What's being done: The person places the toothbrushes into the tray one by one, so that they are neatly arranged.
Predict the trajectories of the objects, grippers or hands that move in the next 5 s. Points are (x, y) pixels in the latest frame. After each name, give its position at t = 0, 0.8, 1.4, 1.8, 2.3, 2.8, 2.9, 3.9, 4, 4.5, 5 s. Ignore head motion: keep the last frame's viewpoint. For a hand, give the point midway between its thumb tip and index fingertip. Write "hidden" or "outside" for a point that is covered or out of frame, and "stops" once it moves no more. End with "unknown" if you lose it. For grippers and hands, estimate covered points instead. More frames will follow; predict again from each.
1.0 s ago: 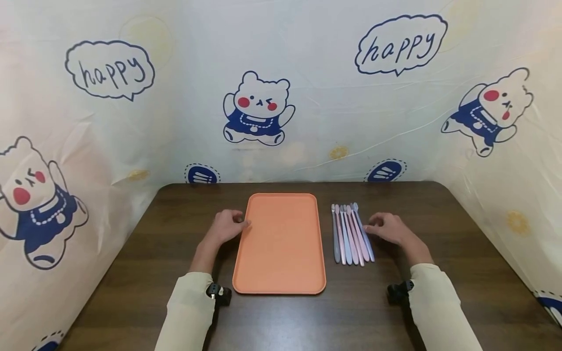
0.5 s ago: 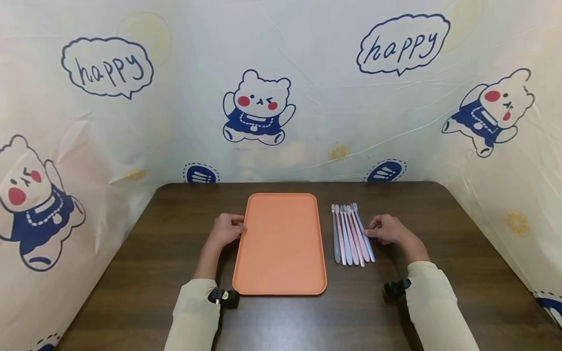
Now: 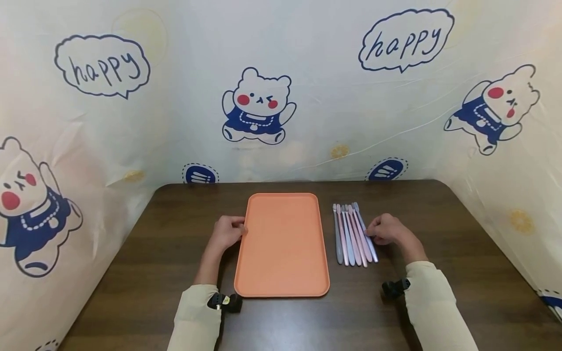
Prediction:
light blue toothbrush: (366, 232) (367, 232) (369, 230) (366, 228) (358, 228) (351, 228) (348, 228) (330, 228) (328, 228) (322, 229) (314, 231)
right hand: (360, 234) (358, 234) (361, 231) (359, 228) (351, 227) (344, 227) (341, 227) (323, 227) (321, 227) (314, 228) (307, 229)

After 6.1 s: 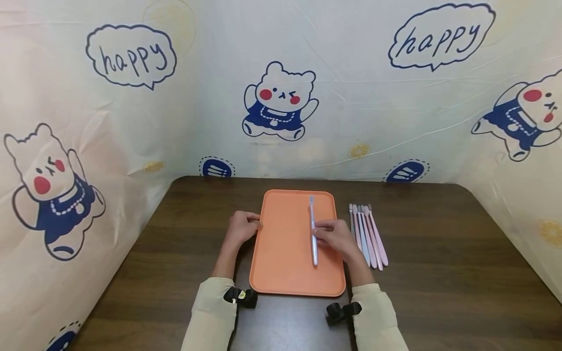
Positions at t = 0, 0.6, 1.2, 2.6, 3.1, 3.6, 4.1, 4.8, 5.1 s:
light blue toothbrush: (313, 231) (305, 232) (297, 232) (281, 234) (277, 234) stops
right hand: (306, 229) (298, 229) (289, 230) (272, 232) (267, 233) (267, 233) (268, 233) (287, 223) (296, 222)

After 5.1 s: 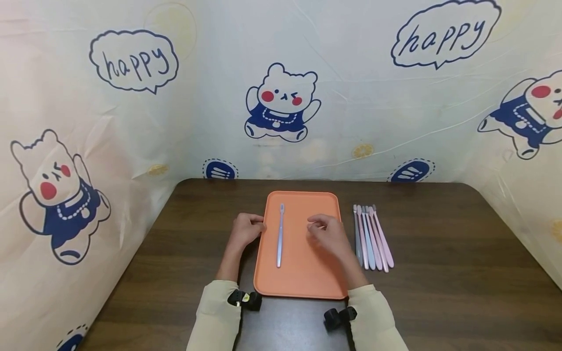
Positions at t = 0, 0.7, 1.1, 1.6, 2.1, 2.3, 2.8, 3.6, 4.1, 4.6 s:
right hand: (300, 224) (311, 223) (316, 222) (327, 221) (335, 222) (342, 220) (357, 222) (377, 225) (380, 235) (382, 240)

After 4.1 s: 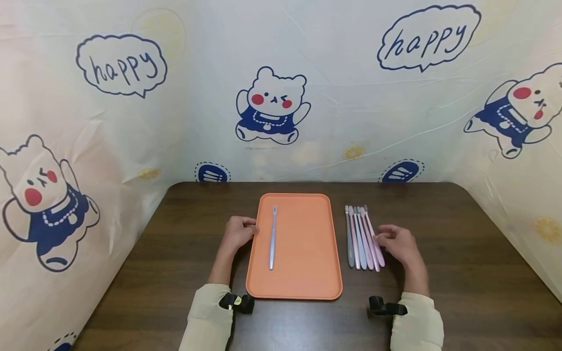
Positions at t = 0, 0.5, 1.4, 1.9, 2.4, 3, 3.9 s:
pink toothbrush: (374, 237) (375, 237) (376, 236) (378, 236) (378, 233) (377, 232) (365, 227)

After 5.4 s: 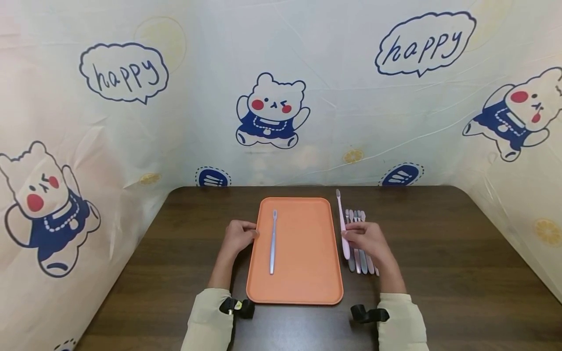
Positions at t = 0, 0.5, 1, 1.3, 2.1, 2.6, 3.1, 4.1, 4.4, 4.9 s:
pink toothbrush: (342, 225) (333, 226) (327, 227) (323, 228) (315, 229) (309, 232) (303, 235) (294, 239) stops
right hand: (336, 231) (325, 232) (321, 233) (317, 233) (308, 235) (302, 238) (296, 240) (286, 244) (283, 245) (281, 245)

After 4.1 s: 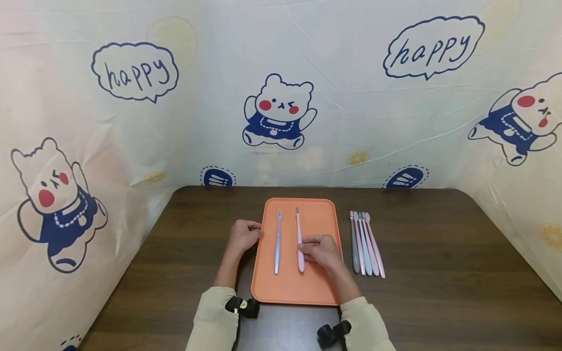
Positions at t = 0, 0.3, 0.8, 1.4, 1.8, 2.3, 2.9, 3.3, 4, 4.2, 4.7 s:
right hand: (291, 244) (288, 245) (286, 246) (281, 249) (280, 250) (281, 250) (287, 241) (299, 236) (310, 234) (316, 235) (329, 233)

